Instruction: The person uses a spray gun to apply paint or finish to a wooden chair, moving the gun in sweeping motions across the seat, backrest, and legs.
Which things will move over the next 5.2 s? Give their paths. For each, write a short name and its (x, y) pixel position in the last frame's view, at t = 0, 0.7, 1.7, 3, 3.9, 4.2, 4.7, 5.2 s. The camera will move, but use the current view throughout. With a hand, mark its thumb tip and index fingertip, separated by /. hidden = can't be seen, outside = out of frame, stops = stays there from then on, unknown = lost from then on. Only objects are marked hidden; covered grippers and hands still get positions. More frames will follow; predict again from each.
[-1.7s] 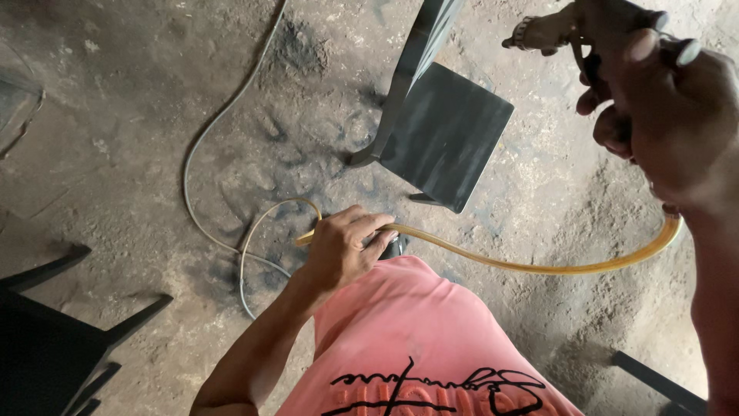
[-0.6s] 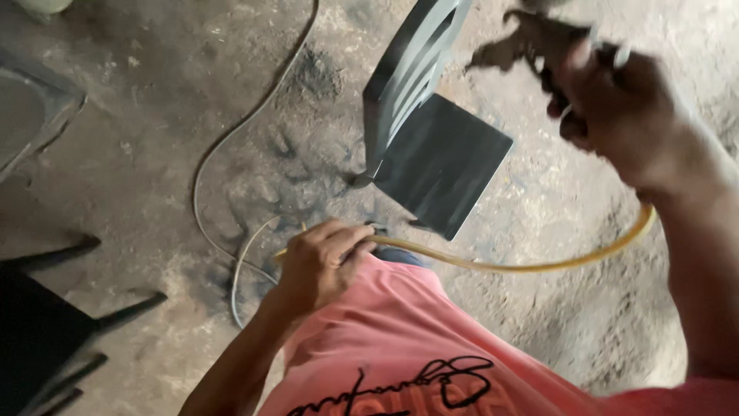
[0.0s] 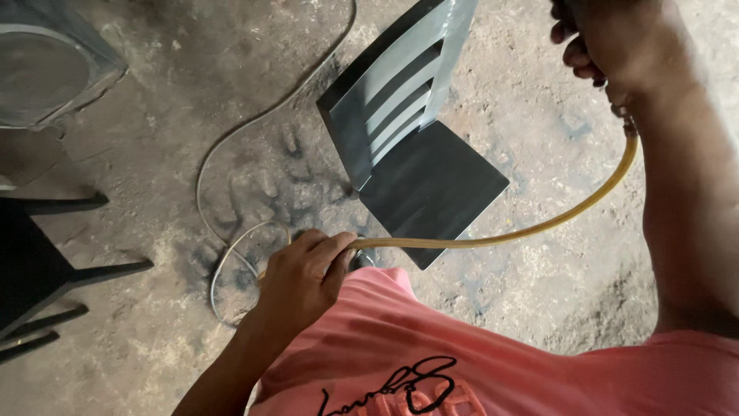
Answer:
metal spray gun with paint cup: (524, 43) outside outside (466, 12) (456, 17) (440, 52) (425, 37) (380, 91)
long yellow air hose: (364, 243) (354, 240) (354, 240) (392, 235) (391, 230) (404, 240) (374, 246) (372, 258)
left hand: (347, 250)/(351, 233) (341, 251)/(343, 232) (345, 251)/(343, 243) (387, 246)/(381, 241) (387, 241)/(379, 233) (404, 246)/(396, 241) (372, 258)/(362, 250) (369, 267)/(360, 262)
right hand: outside/(564, 29) outside (513, 42)/(494, 56) (481, 73)/(469, 64) (472, 75)/(465, 64) (460, 98)/(457, 91) (440, 95)/(434, 84) (413, 135)/(398, 123)

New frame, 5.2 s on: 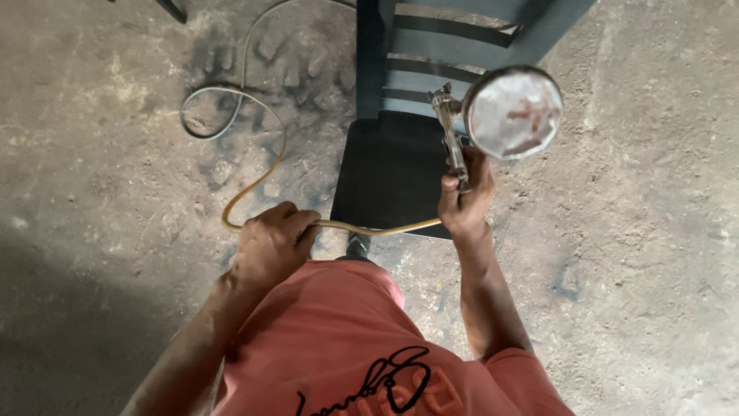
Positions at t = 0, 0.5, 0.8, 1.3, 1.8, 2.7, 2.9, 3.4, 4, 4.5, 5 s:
metal spray gun with paint cup: (471, 118) (469, 120) (506, 88) (490, 99) (444, 116) (516, 189) (527, 194) (511, 202) (501, 205) (511, 201) (468, 187)
long yellow air hose: (326, 223) (319, 229) (281, 224) (284, 223) (311, 215) (338, 197) (347, 197) (360, 208) (370, 212) (371, 214) (360, 207)
left hand: (316, 227)/(314, 216) (314, 228)/(310, 223) (273, 227)/(269, 217) (274, 225)/(272, 215) (300, 215)/(299, 204) (330, 197)/(337, 188) (338, 196)/(345, 186) (351, 208)/(355, 197) (362, 212)/(369, 201) (365, 214)/(366, 206) (357, 206)/(356, 198)
right hand: (454, 178)/(454, 154) (460, 169)/(450, 165) (517, 115)/(473, 126) (491, 128)/(458, 143) (429, 148)/(425, 157) (489, 202)/(482, 209) (494, 208)/(488, 211) (486, 215)/(481, 216) (480, 214)/(472, 220) (490, 210)/(483, 215) (450, 206)/(446, 212)

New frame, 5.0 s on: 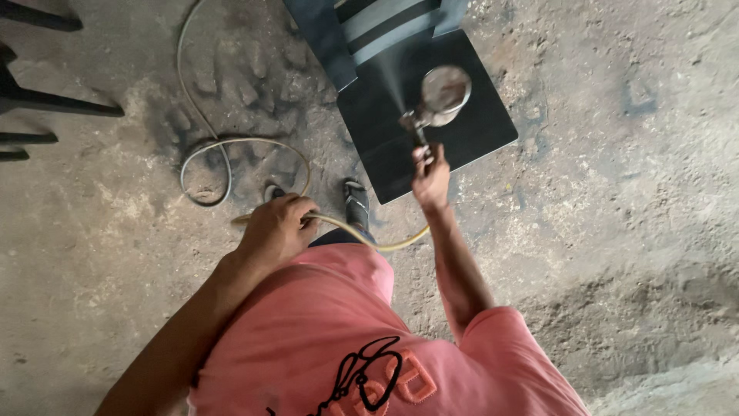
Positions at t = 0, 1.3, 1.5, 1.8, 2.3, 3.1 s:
metal spray gun with paint cup: (425, 116) (472, 80) (475, 64) (491, 71) (475, 63) (476, 78)
long yellow air hose: (323, 217) (309, 215) (312, 213) (316, 216) (325, 211) (305, 212)
left hand: (320, 219)/(314, 213) (301, 219)/(299, 210) (301, 217)/(297, 209) (316, 222)/(311, 205) (313, 220)/(318, 205) (292, 218)/(296, 204)
right hand: (419, 147)/(423, 153) (455, 118)/(459, 123) (455, 106)/(460, 111) (462, 120)/(467, 120) (446, 96)/(460, 85) (439, 116)/(461, 95)

